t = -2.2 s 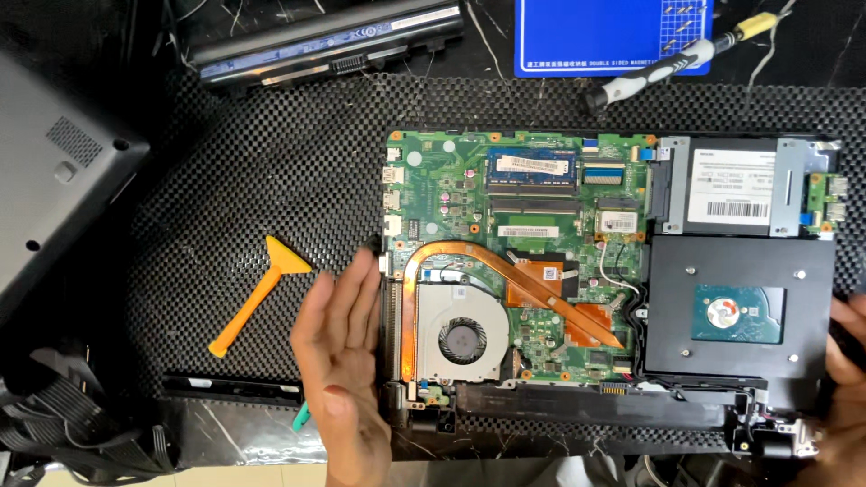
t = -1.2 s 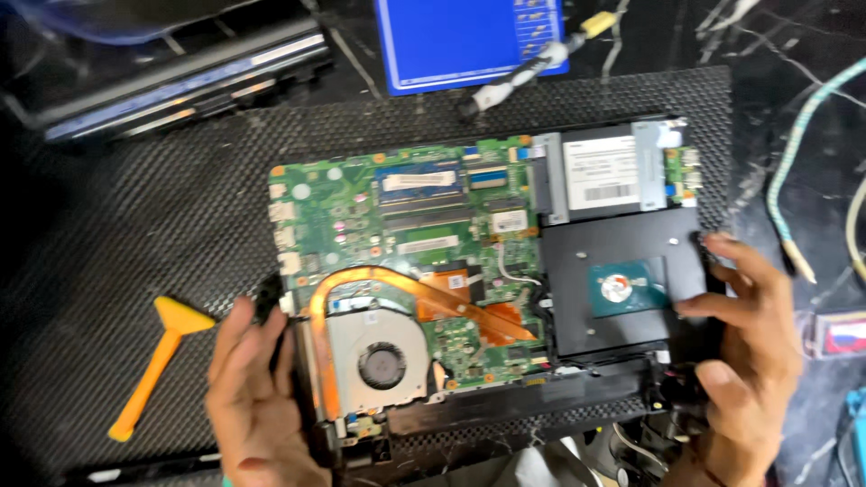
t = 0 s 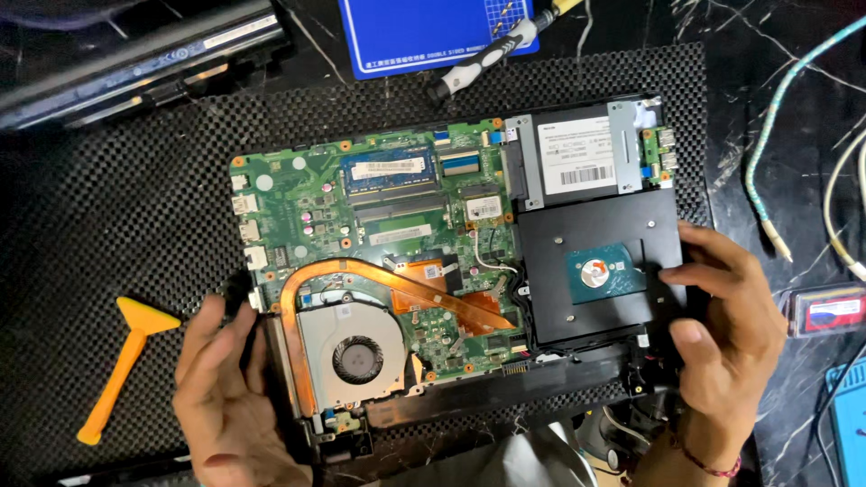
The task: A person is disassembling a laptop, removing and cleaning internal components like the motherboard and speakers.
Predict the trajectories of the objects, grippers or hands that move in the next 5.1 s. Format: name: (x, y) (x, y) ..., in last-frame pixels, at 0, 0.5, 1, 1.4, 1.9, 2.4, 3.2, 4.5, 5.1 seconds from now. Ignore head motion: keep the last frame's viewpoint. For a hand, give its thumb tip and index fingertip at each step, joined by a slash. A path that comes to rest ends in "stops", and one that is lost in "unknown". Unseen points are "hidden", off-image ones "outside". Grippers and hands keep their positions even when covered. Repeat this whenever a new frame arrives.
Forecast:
green and black toothbrush: outside outside outside (141, 468) outside (447, 458) (518, 486) (602, 482) (712, 477)
left hand: (213, 460)/(232, 340) outside/(214, 351) outside outside/(149, 482) outside outside/(114, 462) outside/(192, 442) outside outside/(710, 414)
right hand: (680, 319)/(663, 277) (677, 311)/(665, 281) (592, 317)/(613, 273) outside outside outside/(460, 441) outside/(537, 483) outside outside/(729, 485)

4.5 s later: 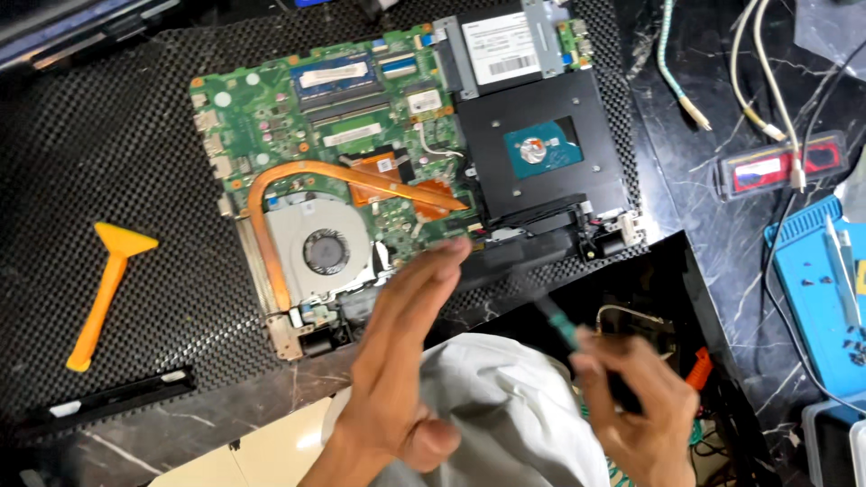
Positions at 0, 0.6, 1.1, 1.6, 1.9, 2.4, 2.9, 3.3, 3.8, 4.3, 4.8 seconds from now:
green and black toothbrush: (564, 329) (664, 304) (694, 244) (691, 204) (636, 188) (666, 66) (612, 16) outside (589, 19) (428, 74) (241, 137)
left hand: (435, 455)/(446, 281) (634, 301)/(620, 194) (655, 272)/(625, 159) (615, 197)/(565, 98) (601, 135)/(550, 55) outside outside outside outside outside outside
right hand: (578, 356)/(572, 337) (679, 333)/(676, 310) (680, 290)/(672, 271) (706, 230)/(709, 212) (678, 202)/(678, 184) (672, 97)/(670, 71) (620, 73)/(607, 41) (643, 38)/(637, 12) (610, 48)/(603, 20) unknown

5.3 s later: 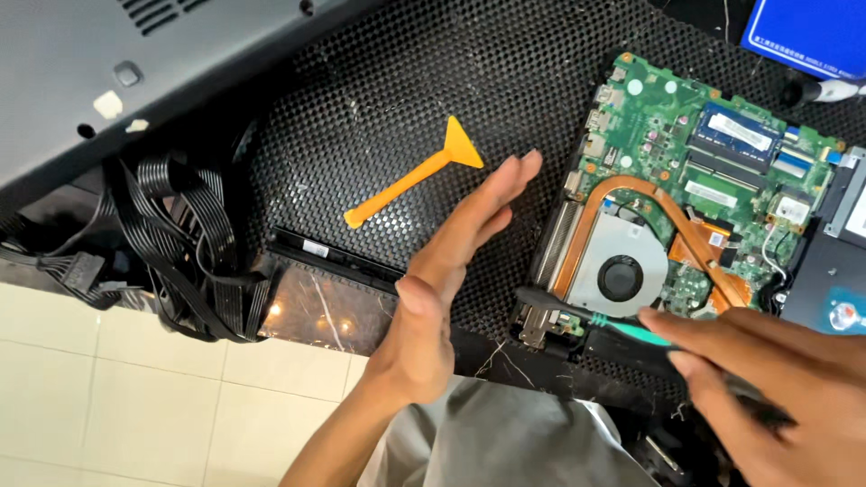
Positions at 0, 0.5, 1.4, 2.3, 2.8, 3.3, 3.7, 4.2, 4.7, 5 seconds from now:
green and black toothbrush: (636, 331) (653, 301) (723, 320) (667, 368) (613, 390) (687, 417) (694, 430) (672, 413) (707, 413) (712, 410)
left hand: (405, 285)/(511, 163) (378, 306)/(478, 190) (440, 339)/(506, 193) (359, 318)/(451, 194) (357, 300)/(477, 208) (381, 339)/(496, 241) (513, 358)/(467, 252) (543, 367)/(490, 263) (589, 357)/(595, 364) (581, 361)/(581, 357)
right hand: (680, 340)/(641, 292) (694, 329)/(664, 272) (741, 339)/(729, 295) (688, 396)/(647, 318) (666, 427)/(611, 350) (731, 439)/(699, 383) (729, 444)/(699, 397) (682, 434)/(679, 409) (715, 432)/(690, 418) (717, 429)/(689, 417)

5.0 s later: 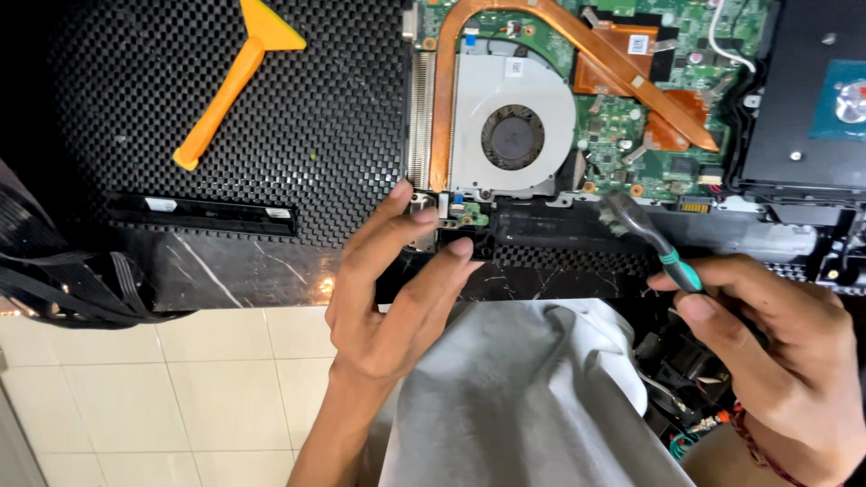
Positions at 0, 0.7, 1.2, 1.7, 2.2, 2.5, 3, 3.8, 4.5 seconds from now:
green and black toothbrush: (682, 273) (686, 271) (686, 269) (683, 272) (676, 284) (677, 288) (693, 305) outside outside
left hand: (473, 252)/(466, 245) (491, 258)/(443, 233) (464, 259)/(433, 237) (464, 254)/(427, 237) (488, 254)/(428, 233) (486, 255)/(426, 234) (617, 275)/(604, 259) outside outside
right hand: (687, 294)/(658, 289) (690, 288)/(659, 281) (689, 287)/(658, 278) (692, 287)/(661, 280) (689, 302)/(664, 295) (691, 307)/(665, 299) (712, 326)/(700, 315) outside outside

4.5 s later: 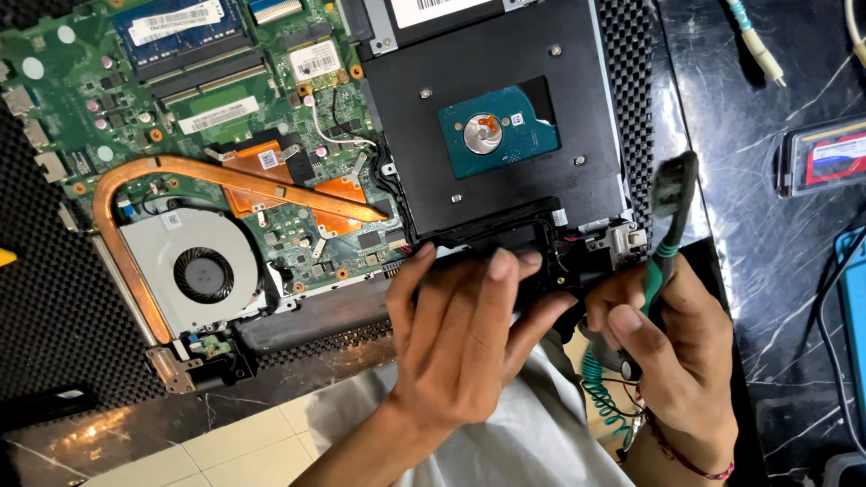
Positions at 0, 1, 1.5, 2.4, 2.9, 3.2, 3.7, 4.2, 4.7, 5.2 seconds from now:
green and black toothbrush: (655, 279) (500, 310) (484, 311) (473, 310) (465, 310) (470, 309) (470, 309) (463, 309) (469, 305) (473, 302)
left hand: (571, 288)/(495, 260) (219, 383)/outside (219, 386)/outside (222, 387)/outside (221, 385)/outside (238, 374)/outside (246, 374)/outside (244, 375)/outside (239, 376)/outside (253, 374)/outside
right hand: (622, 306)/(632, 318) (461, 331)/(474, 321) (453, 330)/(465, 326) (441, 334)/(457, 332) (433, 337)/(450, 336) (438, 337)/(453, 334) (437, 335)/(452, 333) (430, 338)/(449, 335) (438, 336)/(453, 333) (440, 329)/(456, 327)

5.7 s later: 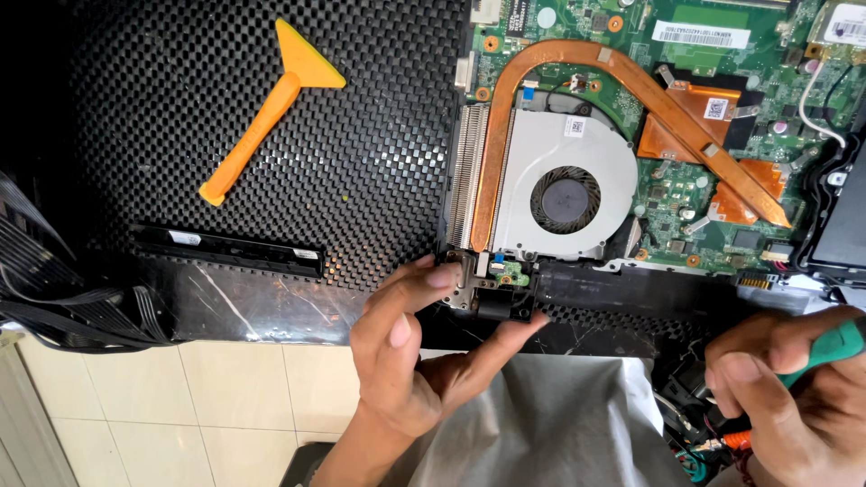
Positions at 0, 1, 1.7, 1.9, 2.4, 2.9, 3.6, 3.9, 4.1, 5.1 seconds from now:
green and black toothbrush: (834, 345) (833, 345) (837, 342) (839, 344) (820, 348) outside outside (845, 399) (776, 388) outside
left hand: (524, 313)/(394, 331) (538, 310)/(516, 311) (531, 321)/(529, 313) (531, 320)/(527, 307) (579, 326)/(556, 318) outside outside (609, 400)/(578, 436) (530, 339)/(438, 414) (742, 392)/(767, 406)
right hand: (738, 351)/(779, 360) (738, 351)/(781, 362) (732, 349)/(777, 371) (738, 355)/(780, 371) (746, 365)/(797, 381) outside outside/(859, 433) (811, 388)/(733, 416) (772, 397)/(710, 374) outside/(829, 424)

